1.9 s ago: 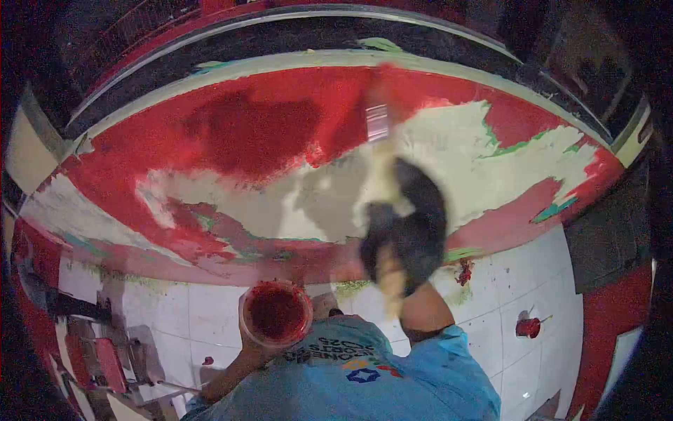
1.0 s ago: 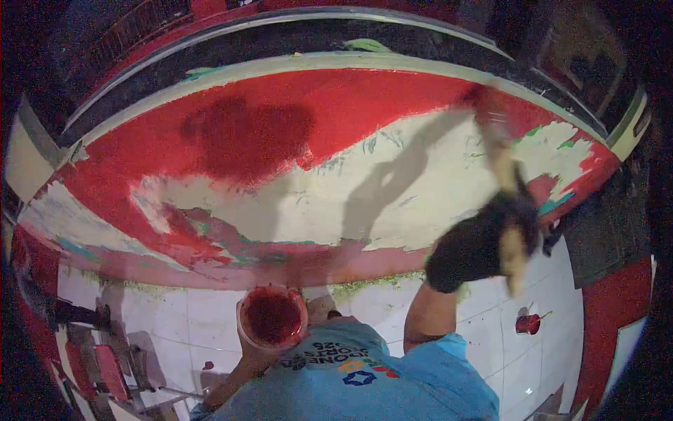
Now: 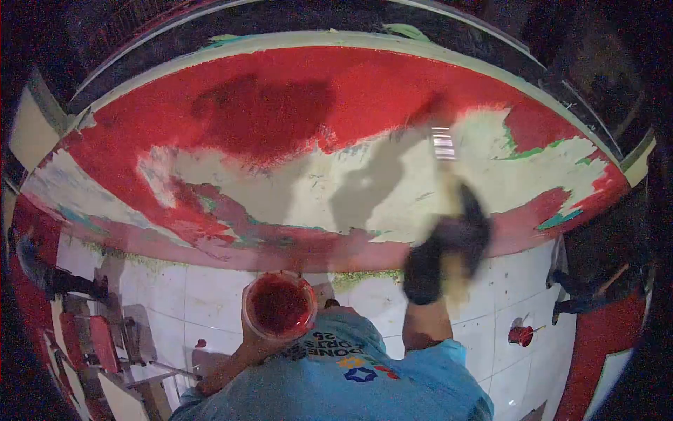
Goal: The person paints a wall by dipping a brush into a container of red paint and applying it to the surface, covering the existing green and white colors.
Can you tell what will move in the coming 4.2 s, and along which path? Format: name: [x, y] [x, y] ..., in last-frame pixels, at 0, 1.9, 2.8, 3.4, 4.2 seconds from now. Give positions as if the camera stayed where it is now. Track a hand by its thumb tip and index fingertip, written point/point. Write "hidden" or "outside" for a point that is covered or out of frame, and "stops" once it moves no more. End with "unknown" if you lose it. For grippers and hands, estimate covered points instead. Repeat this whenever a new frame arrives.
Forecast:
paintbrush with yellow handle: [448, 179] [436, 178] [282, 258] [278, 251] [334, 226]
clear plastic cup of red paint: [280, 305] [276, 310] [282, 275] [276, 271] [264, 265]
left hand: [301, 326]/[275, 283] [296, 331]/[271, 288] [309, 299]/[264, 251] [301, 296]/[261, 246] [299, 288]/[249, 241]
right hand: [417, 237]/[438, 210] [432, 210]/[446, 195] [283, 254]/[275, 240] [273, 243]/[276, 232] [350, 228]/[347, 200]

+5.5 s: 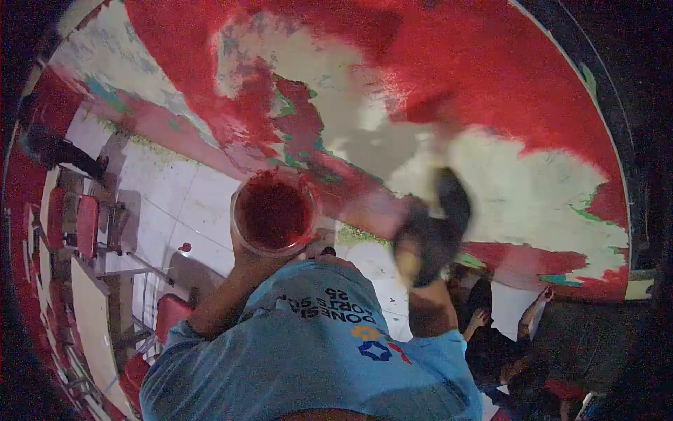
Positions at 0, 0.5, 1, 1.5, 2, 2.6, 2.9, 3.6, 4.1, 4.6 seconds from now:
paintbrush with yellow handle: [433, 184] [395, 178] [369, 173] [356, 170] [382, 190] [340, 207] [326, 195] [372, 174] [384, 178] [403, 147]
clear plastic cup of red paint: [276, 213] [279, 214] [283, 216] [273, 219] [286, 216] [311, 205] [309, 205] [307, 203] [303, 195] [295, 168]
left hand: [314, 243]/[265, 184] [315, 244]/[267, 186] [322, 250]/[272, 188] [313, 248]/[261, 190] [319, 247]/[275, 186] [333, 241]/[294, 178] [330, 241]/[293, 176] [332, 237]/[289, 173] [335, 229]/[287, 163] [316, 209]/[277, 136]
right hand: [432, 214]/[432, 199] [389, 210]/[400, 187] [358, 207]/[363, 180] [349, 206]/[358, 177] [377, 214]/[386, 196] [347, 197]/[352, 181] [324, 187]/[327, 170] [387, 159]/[396, 146] [399, 190]/[407, 162] [417, 168]/[431, 156]

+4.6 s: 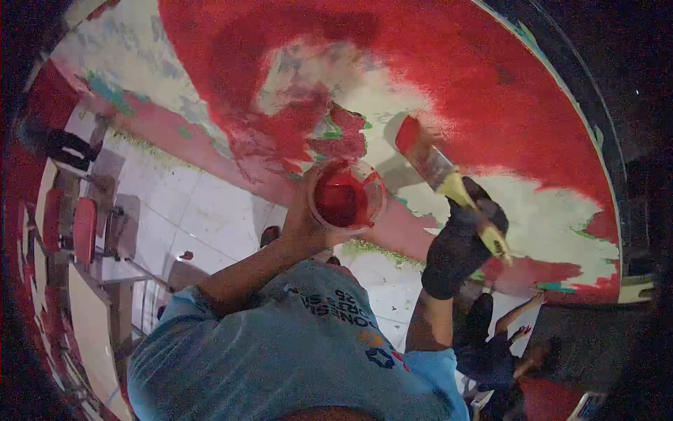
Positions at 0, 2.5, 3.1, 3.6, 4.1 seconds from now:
paintbrush with yellow handle: [450, 184] [450, 185] [479, 191] [483, 208] [431, 210]
clear plastic cup of red paint: [346, 196] [265, 155] [266, 155] [262, 158] hidden
left hand: [363, 233]/[331, 163] [292, 185]/[255, 130] stops
right hand: [462, 203]/[472, 194] [394, 197]/[398, 182] [387, 206]/[407, 179] [362, 223]/[378, 197] [390, 222]/[405, 202]

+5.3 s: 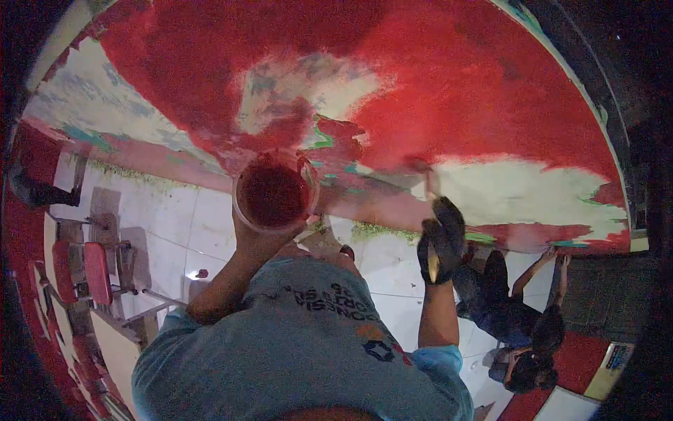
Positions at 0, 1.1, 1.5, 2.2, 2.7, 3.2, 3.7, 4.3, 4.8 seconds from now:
paintbrush with yellow handle: [433, 208] [400, 223] [456, 219] [303, 185] [299, 181] [360, 167] [377, 168] [448, 171] [447, 190]
clear plastic cup of red paint: [276, 193] [294, 196] [300, 198] [299, 204] [299, 201] [283, 191] [282, 184] [264, 188] [242, 192]
right hand: [425, 230]/[431, 212] [403, 236]/[407, 224] [460, 244]/[468, 231] [306, 178]/[308, 162] [298, 172]/[306, 157] [379, 164]/[385, 142] [379, 193]/[390, 167] [418, 218]/[429, 202] [375, 215]/[389, 190]

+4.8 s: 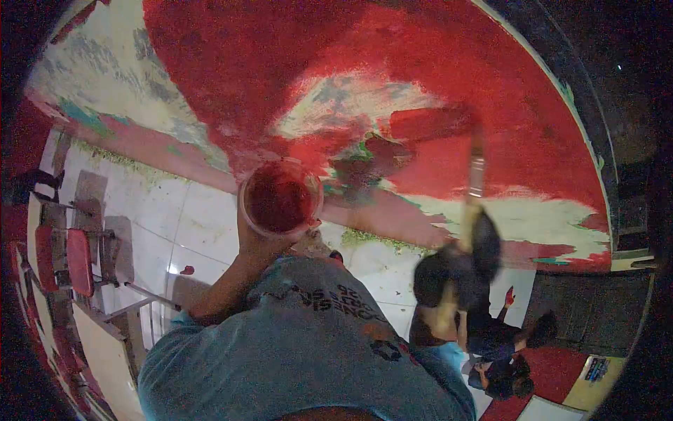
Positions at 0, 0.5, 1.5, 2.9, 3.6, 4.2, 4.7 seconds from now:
paintbrush with yellow handle: [472, 214] [471, 213] [402, 182] [393, 224] [345, 214] [334, 207] [329, 202]
clear plastic cup of red paint: [280, 199] [276, 199] [286, 205] [301, 205] [314, 209] stops
left hand: [317, 229]/[268, 172] [311, 228]/[261, 171] [319, 233]/[271, 176] [324, 238]/[280, 180] [333, 239]/[301, 179] [337, 244]/[300, 178] [337, 245]/[302, 179]
right hand: [408, 231]/[422, 209] [372, 230]/[388, 199] [376, 215]/[398, 186] [392, 244]/[398, 234] [382, 206]/[384, 190] [349, 181]/[353, 173] [342, 176]/[342, 170]

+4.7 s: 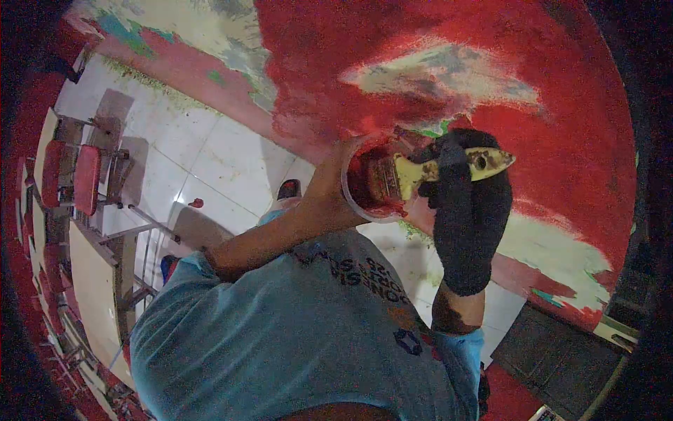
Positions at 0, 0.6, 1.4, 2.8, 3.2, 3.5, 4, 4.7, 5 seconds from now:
paintbrush with yellow handle: [421, 174] [455, 178] [473, 189] [552, 206] [456, 163] [436, 141] [456, 148] [395, 155] [378, 149]
clear plastic cup of red paint: [380, 177] [376, 173] [384, 172] [316, 138] [313, 140] [316, 138] [304, 138] [303, 164] [288, 162]
left hand: [396, 219]/[378, 139] [385, 213]/[372, 136] [399, 211]/[375, 132] [349, 180]/[300, 106] [349, 180]/[299, 105] [346, 180]/[299, 103] [334, 171]/[282, 107] [331, 202]/[291, 132] [315, 198]/[271, 132]
right hand: [446, 151]/[443, 145] [489, 175]/[492, 161] [489, 209]/[501, 187] [446, 233]/[485, 201] [417, 229]/[458, 196] [397, 200]/[438, 159] [413, 193]/[437, 166] [423, 188]/[424, 174] [410, 179]/[434, 154]

